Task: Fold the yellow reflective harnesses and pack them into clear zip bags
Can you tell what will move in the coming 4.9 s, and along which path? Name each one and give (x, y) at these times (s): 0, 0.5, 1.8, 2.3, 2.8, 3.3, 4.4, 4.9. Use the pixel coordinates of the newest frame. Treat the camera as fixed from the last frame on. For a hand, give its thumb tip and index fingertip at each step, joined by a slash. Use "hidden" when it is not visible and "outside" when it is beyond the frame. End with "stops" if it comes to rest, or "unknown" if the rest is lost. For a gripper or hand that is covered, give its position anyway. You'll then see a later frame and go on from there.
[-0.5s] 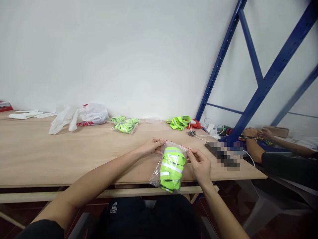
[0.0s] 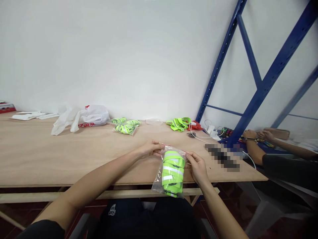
clear zip bag containing a folded yellow reflective harness: (172, 171) (171, 172) (171, 175) (172, 175) (171, 175) (171, 176) (170, 182) (170, 182)
left hand: (167, 147)/(164, 148) (166, 148)/(162, 149) (169, 150)/(163, 151) (167, 149)/(163, 152) (167, 149)/(163, 152) (169, 152)/(165, 152) (174, 157)/(170, 158) (173, 157)/(170, 158)
right hand: (185, 154)/(185, 156) (184, 154)/(184, 156) (182, 155)/(182, 159) (182, 155)/(183, 159) (181, 156)/(180, 159) (180, 156)/(180, 161) (176, 158)/(176, 162) (178, 158)/(179, 164)

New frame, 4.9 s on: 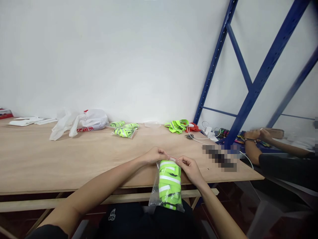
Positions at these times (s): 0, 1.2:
clear zip bag containing a folded yellow reflective harness: (169, 184) (151, 140)
left hand: (172, 159)/(168, 160) (144, 132)/(140, 139)
right hand: (176, 159)/(177, 165) (179, 156)/(177, 153)

